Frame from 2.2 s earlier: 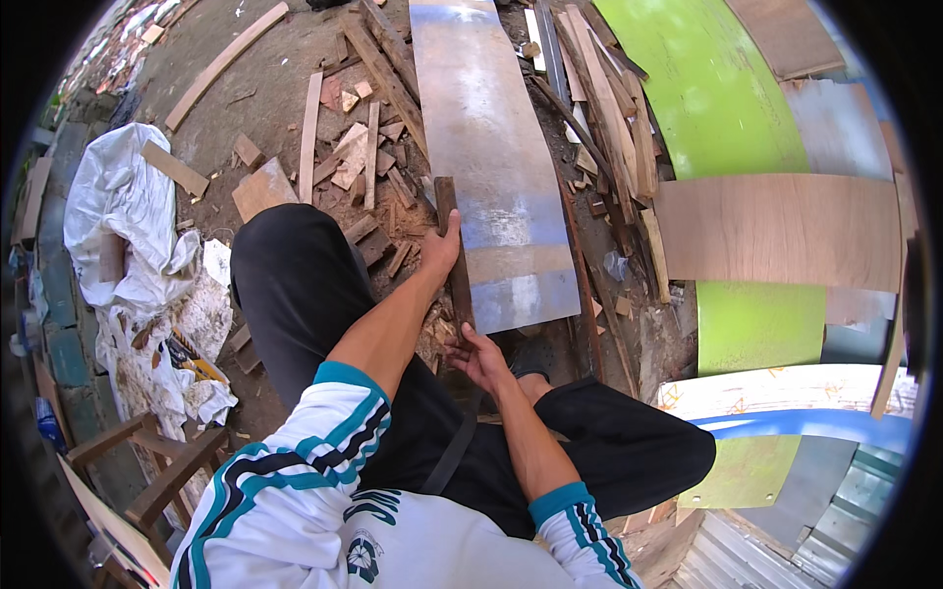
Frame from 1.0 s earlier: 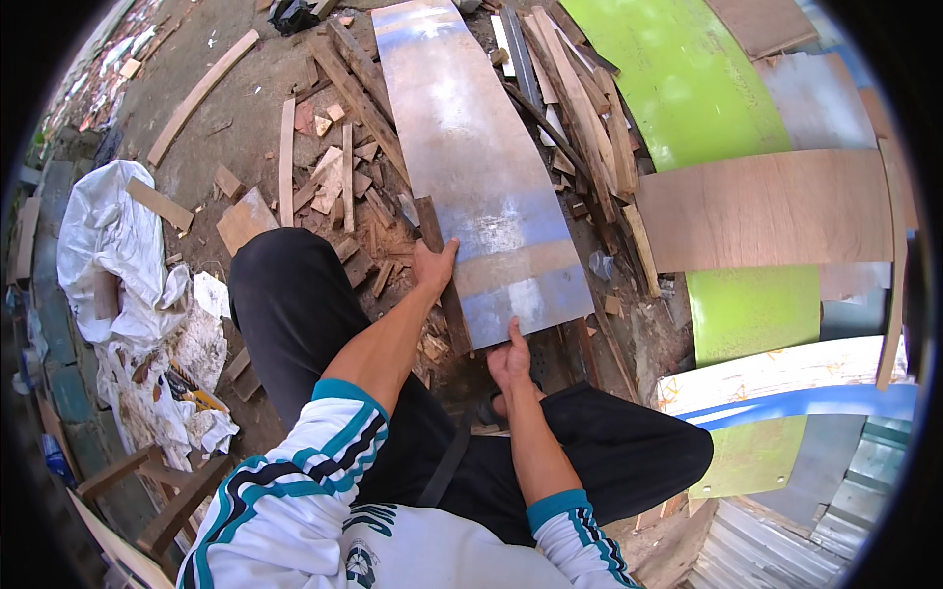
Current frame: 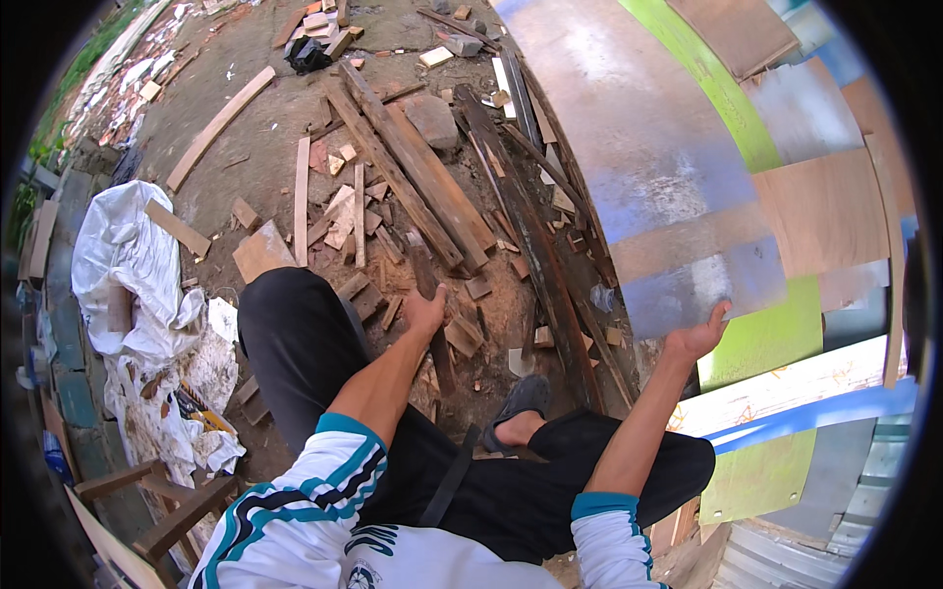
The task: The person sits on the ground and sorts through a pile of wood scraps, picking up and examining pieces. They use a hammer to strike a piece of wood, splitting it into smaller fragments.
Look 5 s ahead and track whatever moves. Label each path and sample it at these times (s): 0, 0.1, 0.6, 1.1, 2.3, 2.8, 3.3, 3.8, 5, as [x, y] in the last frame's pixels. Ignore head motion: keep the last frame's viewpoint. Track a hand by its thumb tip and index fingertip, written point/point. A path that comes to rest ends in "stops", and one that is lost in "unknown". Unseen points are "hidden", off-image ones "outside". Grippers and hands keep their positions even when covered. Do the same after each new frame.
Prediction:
painted plywood sheet: [648, 140] [663, 130] [618, 190] [636, 184] [581, 194] [589, 203] [622, 181] [668, 202] [658, 190]
short dark wood batten: [432, 312] [427, 312] [425, 315] [414, 323] [424, 317] [385, 322] [415, 325] [406, 328] [452, 294]
left hand: [441, 286]/[432, 291] [440, 287]/[430, 291] [438, 291]/[426, 294] [429, 294]/[415, 298] [412, 265]/[431, 298] [368, 277]/[388, 310] [409, 278]/[418, 310] [402, 277]/[412, 309] [423, 240]/[453, 267]
right hand: [729, 297]/[732, 291] [738, 301]/[738, 295] [682, 329]/[669, 323] [709, 320]/[699, 323] [562, 317]/[571, 317] [580, 340]/[577, 359] [644, 334]/[641, 335] [735, 333]/[720, 327] [462, 323]/[471, 304]

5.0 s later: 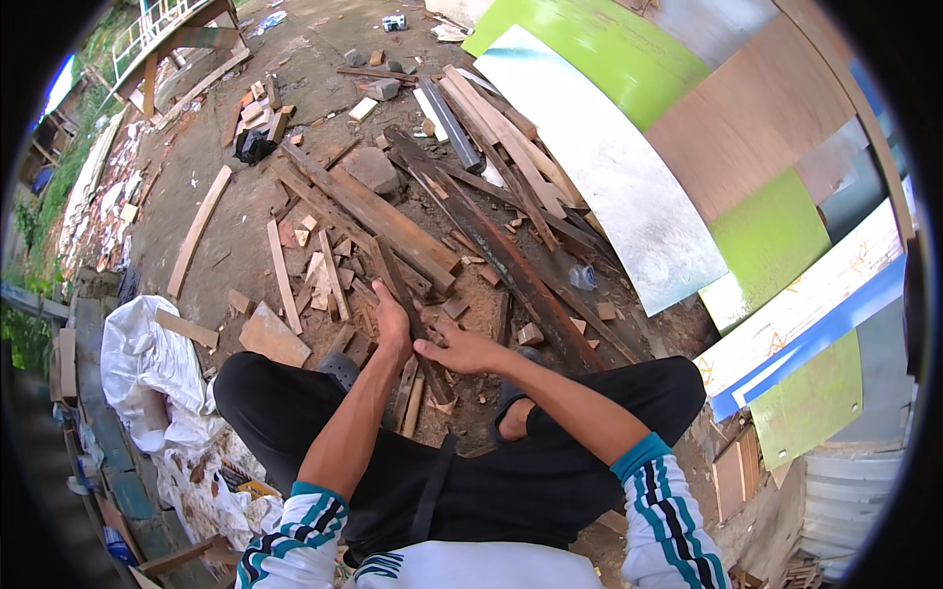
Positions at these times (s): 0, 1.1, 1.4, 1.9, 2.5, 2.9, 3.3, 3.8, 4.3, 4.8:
short dark wood batten: [413, 321] [441, 283] [409, 292] [366, 283] [331, 292] [384, 261] [400, 234] [456, 237] [458, 263] [428, 271]
short weathered wood batten: hidden [394, 384] [394, 384] [394, 384] [394, 384] [394, 384] [394, 384] [413, 371] [408, 347] [326, 267]
left hand: [374, 281]/[410, 297] [320, 274]/[377, 263] [322, 277]/[383, 264] [288, 280]/[337, 257] [305, 295]/[333, 296] [280, 289]/[295, 282] [236, 364]/[265, 366] [415, 387]/[398, 390] [407, 380]/[396, 376] [349, 294]/[336, 299]
right hand: [420, 344]/[435, 325] [452, 342]/[475, 310] [433, 345]/[450, 314] [402, 345]/[417, 303] [372, 335]/[381, 305] [388, 294]/[406, 277] [396, 252]/[405, 244] [458, 246]/[467, 244] [463, 284]/[478, 279] [439, 304]/[453, 296]

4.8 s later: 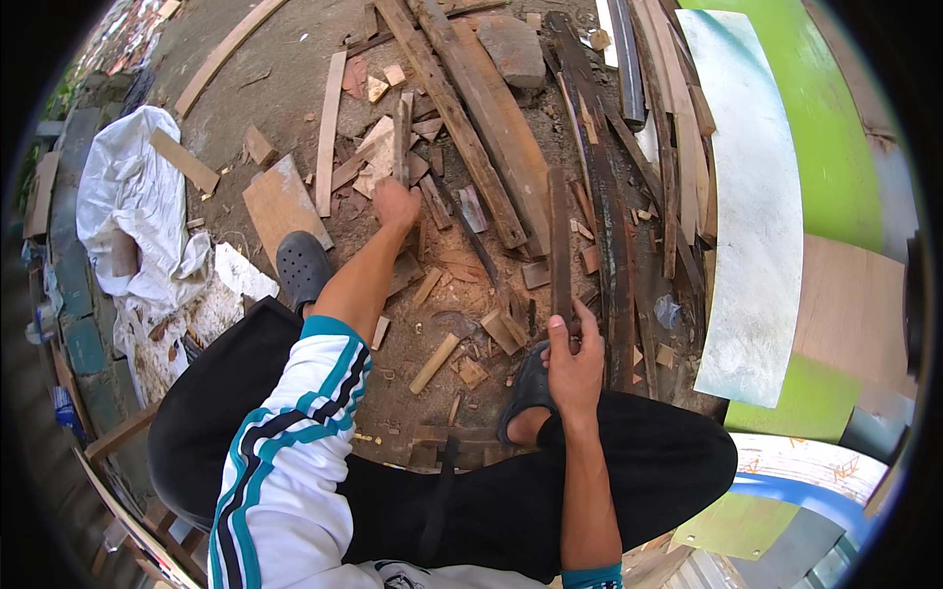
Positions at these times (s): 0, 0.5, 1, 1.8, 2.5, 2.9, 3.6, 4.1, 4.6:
short dark wood batten: [560, 258] [494, 289] [496, 299] [541, 326] [544, 353] [525, 350] [472, 398] [451, 381] [439, 364]
short weathered wood batten: [404, 147] [405, 143] [431, 319] [515, 339] [525, 329] [508, 318] [449, 426] [428, 415] [420, 411]
short pale wood batten: [438, 304] [444, 209] outside hidden hidden hidden hidden hidden hidden
left hand: [415, 188]/[394, 185] [408, 185]/[384, 180] [451, 327]/[452, 321] [490, 339]/[522, 340] [550, 344]/[552, 343] [512, 325]/[532, 322] [419, 292]/[417, 268] [402, 290]/[380, 269] [356, 281]/[346, 272]
right hand: [557, 319]/[570, 305] [501, 344]/[518, 323] [490, 335]/[504, 337] [496, 389]/[535, 361] [513, 424]/[539, 380] [494, 427]/[530, 376] [475, 445]/[484, 397] [441, 412]/[457, 377] [488, 425]/[490, 393]

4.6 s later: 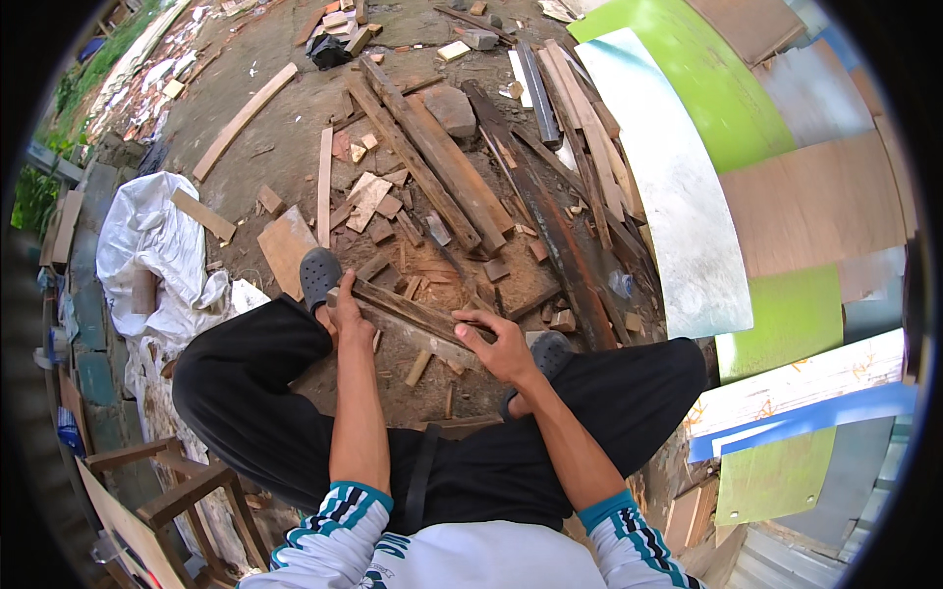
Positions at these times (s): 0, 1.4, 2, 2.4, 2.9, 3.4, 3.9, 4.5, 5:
short dark wood batten: [420, 317] [422, 294] [369, 308] [358, 330] [377, 325] [394, 340] [363, 296] [420, 303] [413, 311]
short weathered wood batten: [405, 333] [390, 276] [334, 298] [336, 344] [337, 310] [342, 301] [342, 312] hidden hidden
short pale wood batten: [410, 325] [394, 268] [366, 310] [376, 343] [387, 330] [391, 331] [360, 302] hidden hidden
left hand: [353, 268]/[345, 276] [426, 256]/[367, 234] [357, 292]/[360, 264] [331, 282]/[336, 280] [382, 286]/[352, 262] [383, 274]/[338, 264] [314, 249]/[311, 252] [437, 296]/[417, 285] [416, 297]/[405, 294]
right hand: [459, 330]/[460, 318] [431, 350]/[460, 280] [392, 348]/[400, 296] [380, 333]/[389, 308] [402, 324]/[404, 295] [397, 330]/[406, 299] [394, 353]/[410, 317] [426, 340]/[429, 313] [415, 336]/[415, 311]

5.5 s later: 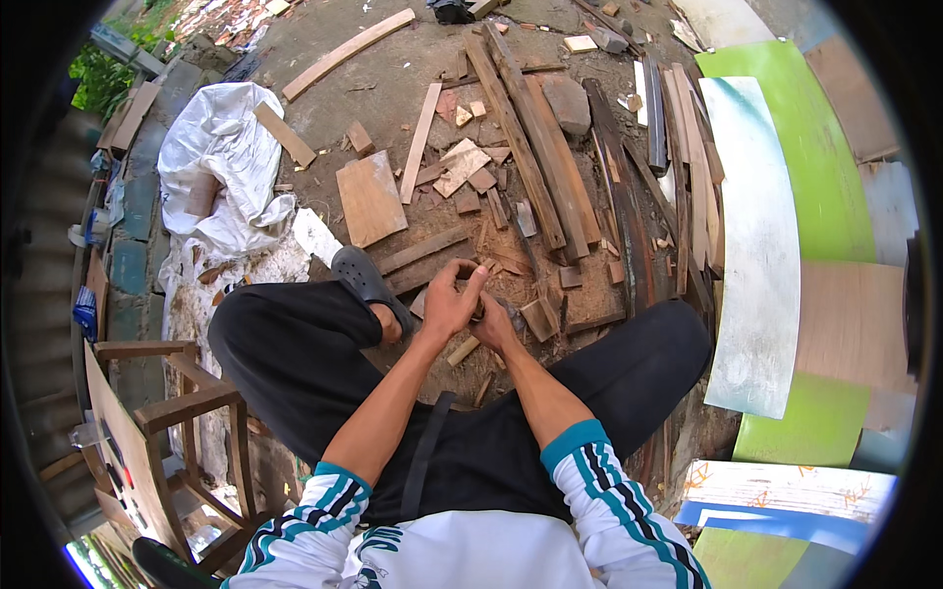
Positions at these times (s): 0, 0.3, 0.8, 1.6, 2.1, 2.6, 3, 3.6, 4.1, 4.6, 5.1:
short weathered wood batten: hidden hidden [453, 294] [470, 289] [481, 286] [476, 292] stops
short pale wood batten: hidden hidden [451, 310] [463, 297] [472, 289] [455, 261] [458, 261] [465, 284] stops
left hand: [487, 271]/[477, 269] [487, 276]/[472, 271] [419, 257]/[455, 257] [471, 274]/[462, 279] [430, 268]/[427, 271] [447, 287]/[446, 291] [487, 298]/[473, 316] [534, 338]/[522, 339] [539, 335]/[526, 336] [540, 343]/[528, 344] [533, 346]/[518, 348]
right hand: [462, 317]/[468, 291] [457, 320]/[462, 291] [457, 323]/[464, 291] [453, 320]/[463, 287] [469, 278]/[486, 284] [498, 311]/[510, 325] [516, 312]/[525, 336] [583, 345]/[591, 348] [621, 378]/[649, 362] [614, 374]/[639, 359] [651, 358]/[662, 358]

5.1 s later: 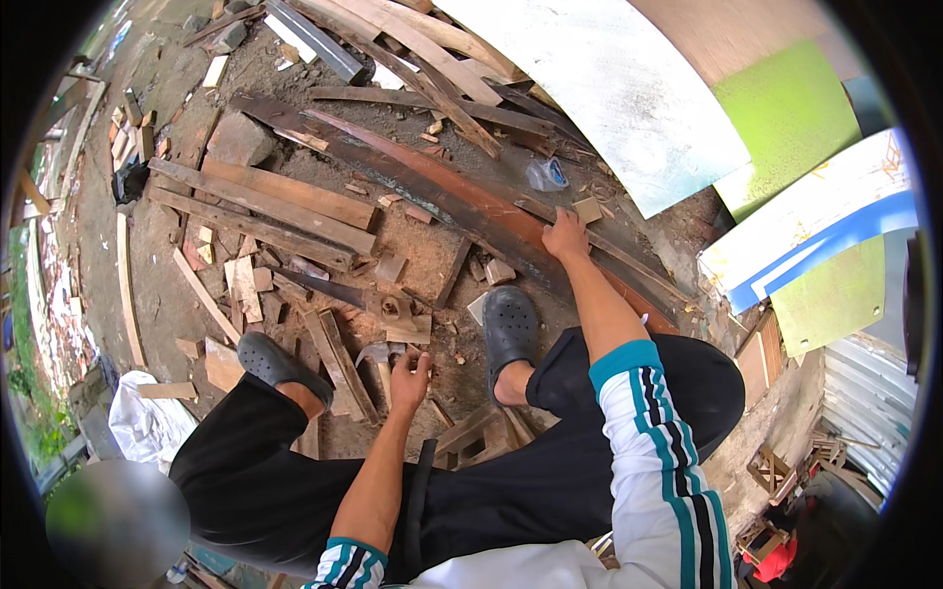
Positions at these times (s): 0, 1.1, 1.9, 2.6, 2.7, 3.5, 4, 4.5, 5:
long dark wood batten: [567, 130] [531, 112] [510, 96] [374, 239] [368, 245] [368, 290] [381, 272] [401, 276] [538, 255]
left hand: [426, 354]/[423, 360] [433, 356]/[431, 362] [437, 344]/[436, 346] [376, 360]/[420, 338] [376, 369]/[418, 349] [364, 364]/[428, 387] [389, 348]/[443, 353] [365, 351]/[379, 357] [369, 351]/[383, 358]
right hand: [547, 226]/[560, 211] [542, 140]/[549, 117] [520, 113]/[533, 105] [324, 282]/[361, 225] [323, 301]/[359, 238] [362, 364]/[350, 286] [374, 338]/[369, 270] [440, 291]/[418, 264] [535, 265]/[531, 249]

